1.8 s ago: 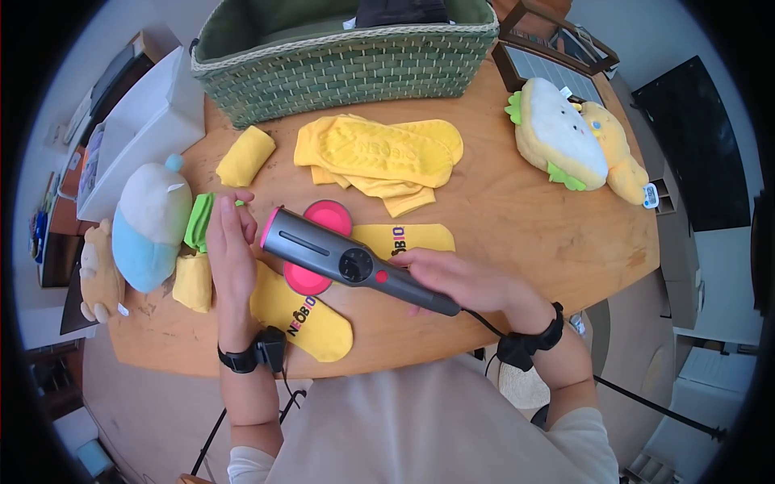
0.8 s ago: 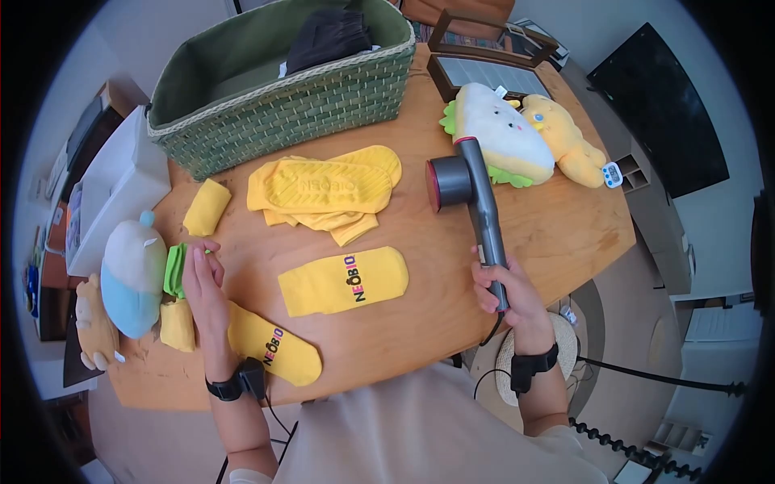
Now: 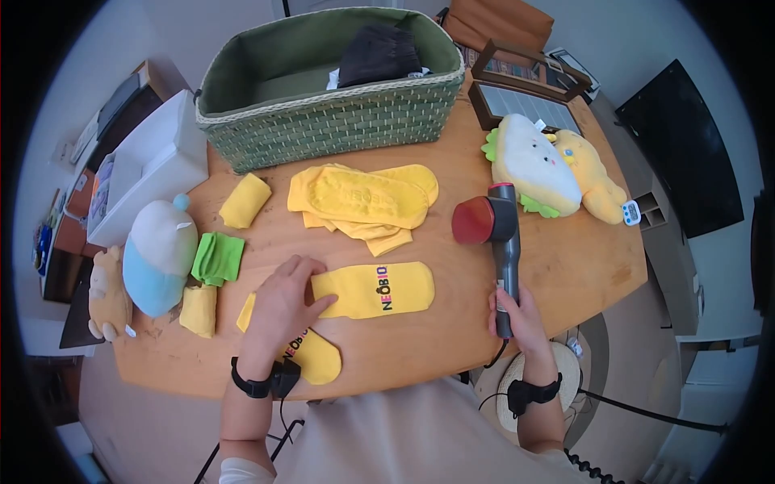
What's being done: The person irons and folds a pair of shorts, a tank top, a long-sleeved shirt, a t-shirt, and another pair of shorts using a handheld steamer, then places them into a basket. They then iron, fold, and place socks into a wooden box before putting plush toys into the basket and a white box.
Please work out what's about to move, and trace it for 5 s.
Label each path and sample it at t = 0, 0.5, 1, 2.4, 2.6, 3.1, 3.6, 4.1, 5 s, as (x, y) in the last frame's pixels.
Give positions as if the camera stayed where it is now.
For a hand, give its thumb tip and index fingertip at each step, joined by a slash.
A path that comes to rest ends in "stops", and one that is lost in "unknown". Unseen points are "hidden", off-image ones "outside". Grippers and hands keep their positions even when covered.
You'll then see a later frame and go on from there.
gray and pink handheld steamer: (503, 242) (503, 242) (503, 241) (480, 275) (460, 315) (408, 332) (359, 341) (528, 243) (525, 245)
yellow NEOBIO sock: (372, 290) (329, 276) (318, 268) (318, 268) (318, 268) (318, 268) (318, 268) (318, 268) (322, 293)
yellow NEOBIO sock: (303, 348) (303, 348) (295, 344) (389, 325) stops
left hand: (326, 290)/(315, 275) (291, 267)/(281, 257) (289, 343)/(290, 319) (347, 330)/(335, 322) (351, 345)/(338, 334) (292, 339)/(285, 337) (224, 317)/(248, 300) (266, 319)/(264, 300) (284, 290)/(287, 291)
right hand: (497, 288)/(494, 284) (494, 288)/(493, 281) (495, 289)/(495, 283) (514, 318)/(520, 290) (515, 339)/(510, 312) (477, 345)/(459, 317) (425, 367)/(410, 333) (536, 293)/(534, 280) (439, 341)/(431, 323)

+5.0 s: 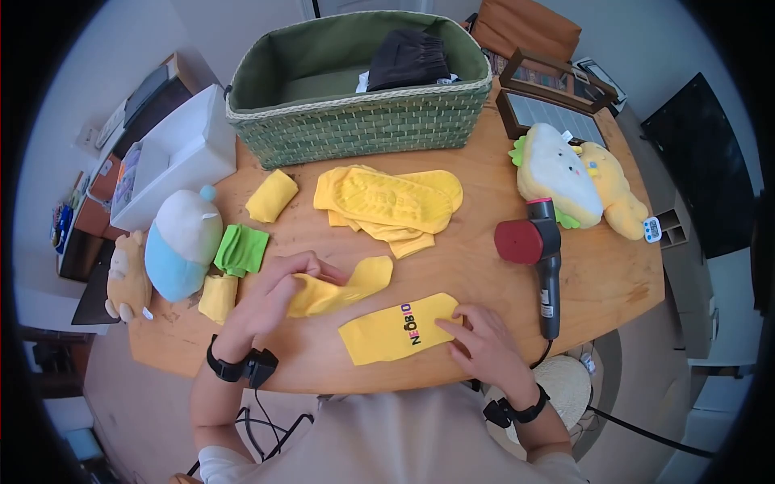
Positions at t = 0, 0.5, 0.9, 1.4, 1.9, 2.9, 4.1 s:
yellow NEOBIO sock: (341, 290) (391, 295) (391, 295) hidden hidden hidden hidden
yellow NEOBIO sock: (400, 328) (433, 355) (408, 397) (388, 291) (388, 297) (376, 319) (372, 317)
left hand: (304, 285)/(308, 286) (324, 278)/(321, 257) (400, 369)/(402, 391) (328, 286)/(333, 288) (334, 286)/(323, 281) (359, 280)/(362, 269) (355, 284)/(358, 275)
right hand: (452, 346)/(446, 328) (461, 373)/(468, 361) (423, 438)/(428, 422) (452, 320)/(442, 308) (448, 297)/(454, 280) (389, 273)/(394, 264) (388, 285)/(394, 279)

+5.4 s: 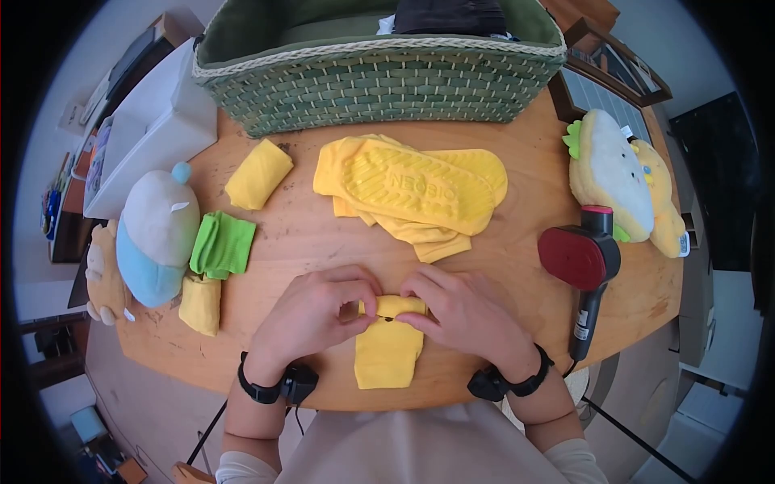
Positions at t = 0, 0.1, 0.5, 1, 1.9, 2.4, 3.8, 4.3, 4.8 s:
yellow NEOBIO sock: (389, 339) (389, 339) (388, 341) (388, 336) (387, 335) (383, 332) (215, 296) (213, 308) (212, 324)
yellow NEOBIO sock: (404, 183) (404, 183) (404, 183) (404, 183) (404, 183) (404, 183) (404, 183) (404, 183) (402, 165)
left hand: (372, 321)/(369, 312) (372, 320)/(370, 309) (374, 326)/(375, 303) (370, 326)/(371, 306) (371, 332)/(375, 308) (376, 341)/(374, 319) (223, 304)/(203, 308) (278, 285)/(261, 276) (347, 185)/(344, 167)
right hand: (400, 321)/(415, 301) (402, 322)/(415, 299) (402, 330)/(412, 308) (401, 325)/(407, 305) (408, 324)/(408, 314) (402, 334)/(406, 309) (428, 294)/(434, 287) (462, 249)/(466, 211) (472, 238)/(494, 185)

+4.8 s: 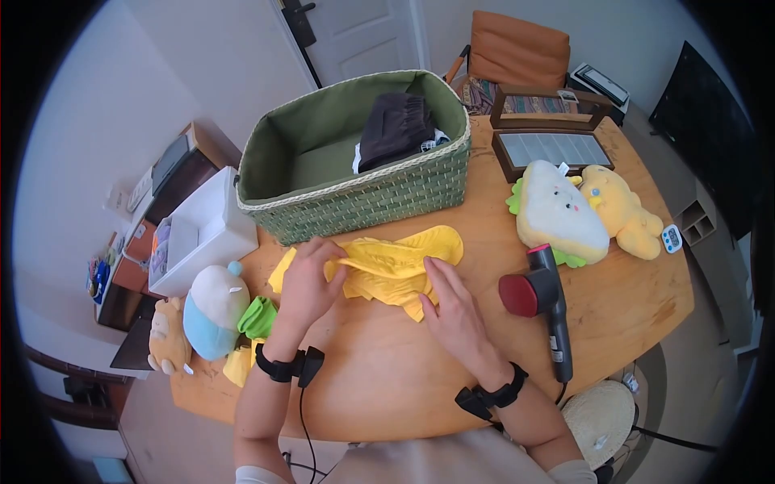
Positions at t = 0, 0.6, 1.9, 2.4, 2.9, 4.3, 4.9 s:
yellow NEOBIO sock: (381, 255) (380, 343) (382, 342) (379, 343) (370, 333) (380, 319) (380, 319)
yellow NEOBIO sock: hidden (384, 271) (387, 380) (389, 375) (389, 375) (390, 391) (393, 366)
left hand: (343, 273)/(339, 262) (328, 368)/(335, 353) (372, 386)/(389, 360) (353, 353)/(368, 332) (358, 296)/(355, 279) (366, 443)/(376, 430) (336, 371)/(340, 356)
right hand: (423, 295)/(428, 257) (420, 350)/(418, 351) (414, 323)/(415, 326) (435, 336)/(439, 328) (429, 308)/(435, 302) (422, 365)/(413, 352) (441, 355)/(457, 358)

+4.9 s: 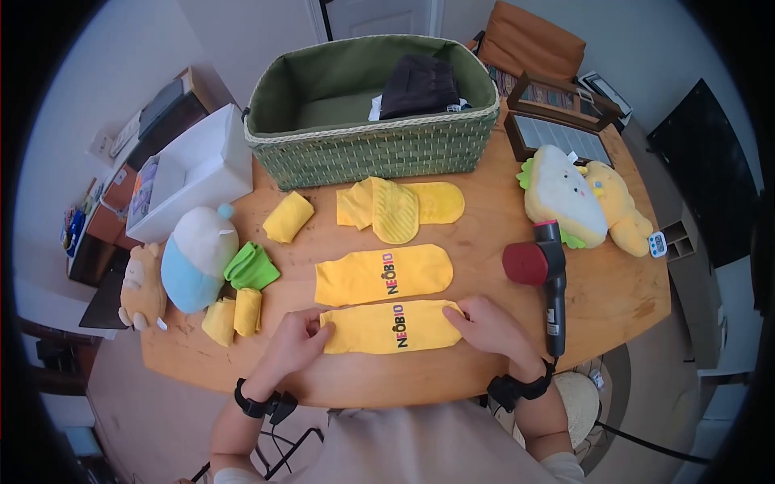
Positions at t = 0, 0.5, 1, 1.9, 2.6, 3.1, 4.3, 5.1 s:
gray and pink handheld steamer: (550, 275) (550, 271) (546, 270) (467, 331) (435, 335) (383, 331) (460, 281) (368, 271)
left hand: (331, 328)/(334, 313) (319, 278)/(307, 271) (334, 301)/(330, 294) (322, 318)/(315, 315) (317, 315)/(311, 314) (298, 289)/(291, 295) (317, 283)/(318, 276) (276, 262)/(275, 266)
right hand: (445, 317)/(459, 322) (550, 306)/(570, 293) (536, 321)/(543, 308) (511, 356)/(509, 330) (482, 357)/(478, 334) (432, 351)/(426, 326) (499, 317)/(499, 290) (418, 296)/(412, 271)

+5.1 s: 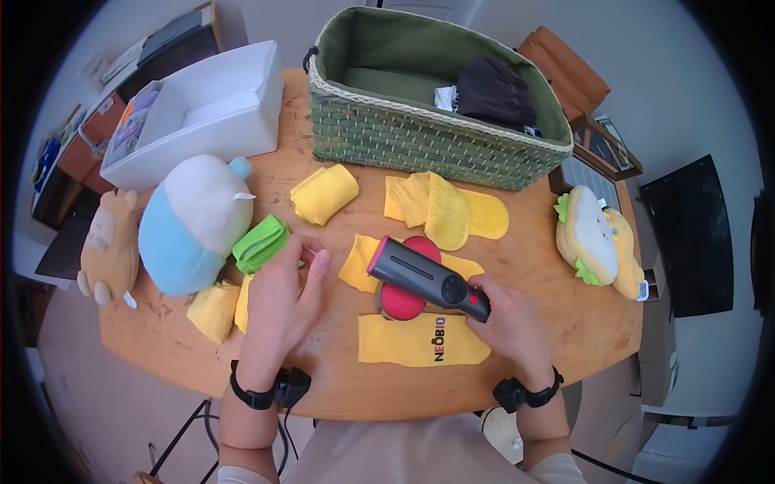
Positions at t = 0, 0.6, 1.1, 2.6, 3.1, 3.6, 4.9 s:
gray and pink handheld steamer: (424, 278) (361, 262) (556, 285) (576, 307) stops
yellow NEOBIO sock: (409, 269) (409, 269) (409, 269) (409, 269) (409, 269) (409, 269) (428, 383)
yellow NEOBIO sock: (424, 340) (424, 340) (424, 340) (424, 340) (430, 361) (440, 379) hidden
left hand: (326, 254)/(316, 256) (260, 256)/(287, 246) (251, 248)/(277, 249) (361, 338)/(367, 324) (377, 365)/(376, 353) (359, 314)/(357, 300) (369, 389)/(353, 376)
right hand: (472, 313)/(472, 286) (422, 300)/(417, 272) (532, 332)/(546, 310) (499, 356)/(499, 344) (500, 354)/(501, 346) (504, 338)/(509, 319) (491, 372)/(501, 361)

